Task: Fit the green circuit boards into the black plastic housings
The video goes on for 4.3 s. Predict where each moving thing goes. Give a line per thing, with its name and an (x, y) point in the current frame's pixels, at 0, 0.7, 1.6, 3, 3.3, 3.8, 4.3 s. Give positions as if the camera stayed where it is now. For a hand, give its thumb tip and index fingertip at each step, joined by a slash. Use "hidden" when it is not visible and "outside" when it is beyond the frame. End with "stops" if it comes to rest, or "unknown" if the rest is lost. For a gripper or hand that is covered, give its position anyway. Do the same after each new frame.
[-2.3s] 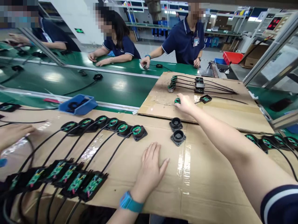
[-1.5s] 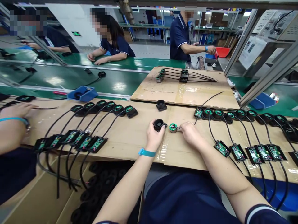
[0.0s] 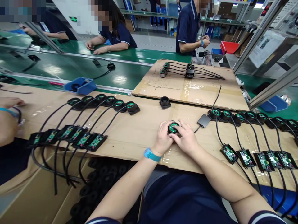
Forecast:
round green circuit board with cable and module: (173, 128) (172, 128) (150, 121) hidden hidden hidden hidden
black plastic housing: (173, 129) (172, 129) (152, 122) (186, 110) stops
black plastic housing: hidden hidden hidden (100, 180) (105, 185) (145, 152) (181, 122)
black plastic housing: hidden hidden hidden hidden hidden outside (121, 223)
black plastic housing: hidden hidden hidden hidden hidden (124, 222) (130, 218)
left hand: (176, 131)/(173, 123) (153, 132)/(155, 121) (158, 125)/(155, 117) (111, 185)/(97, 186) (109, 183)/(103, 181) outside outside/(125, 221)
right hand: (171, 134)/(173, 126) (169, 133)/(170, 127) (189, 142)/(190, 132) (124, 196)/(118, 192) (120, 193)/(106, 181) unknown

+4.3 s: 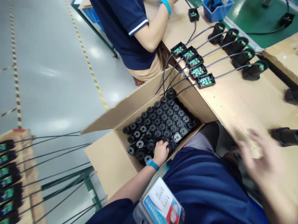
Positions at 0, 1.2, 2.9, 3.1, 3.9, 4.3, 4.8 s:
black plastic housing: (166, 144) (248, 109) (254, 105) stops
black plastic housing: (171, 147) (269, 125) (270, 120) stops
black plastic housing: hidden hidden hidden (170, 94) (196, 141) (295, 163) (285, 154)
black plastic housing: hidden hidden hidden hidden (207, 149) (293, 177) outside
left hand: (166, 148)/(169, 145) (250, 113)/(253, 110) unknown
right hand: (228, 146)/(231, 134) (269, 129)/(274, 128) (212, 136)/(209, 140) (212, 137)/(209, 141) (248, 185)/(247, 166) (292, 188)/outside outside

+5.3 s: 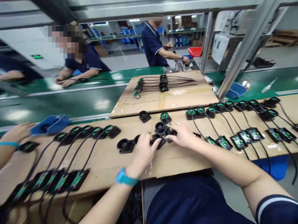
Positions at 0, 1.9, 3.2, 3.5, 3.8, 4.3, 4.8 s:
black plastic housing: hidden outside outside outside (114, 196) (152, 158) (144, 148)
black plastic housing: hidden hidden hidden outside (124, 191) (164, 147) (162, 146)
left hand: (158, 140)/(153, 143) outside outside outside (121, 207)/(124, 191) (150, 162)/(153, 153) (147, 151)/(142, 153)

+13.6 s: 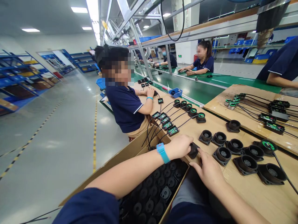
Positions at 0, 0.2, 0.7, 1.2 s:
black plastic housing: (193, 151) (196, 150) (199, 151) (200, 143)
black plastic housing: (189, 148) (189, 147) (189, 144) (189, 140)
left hand: (188, 147)/(190, 147) (194, 145)/(196, 144) (196, 146)/(198, 145) (193, 141)/(195, 140)
right hand: (193, 162)/(197, 150) (190, 159)/(198, 146) (194, 153)/(199, 148) (202, 147)/(205, 140)

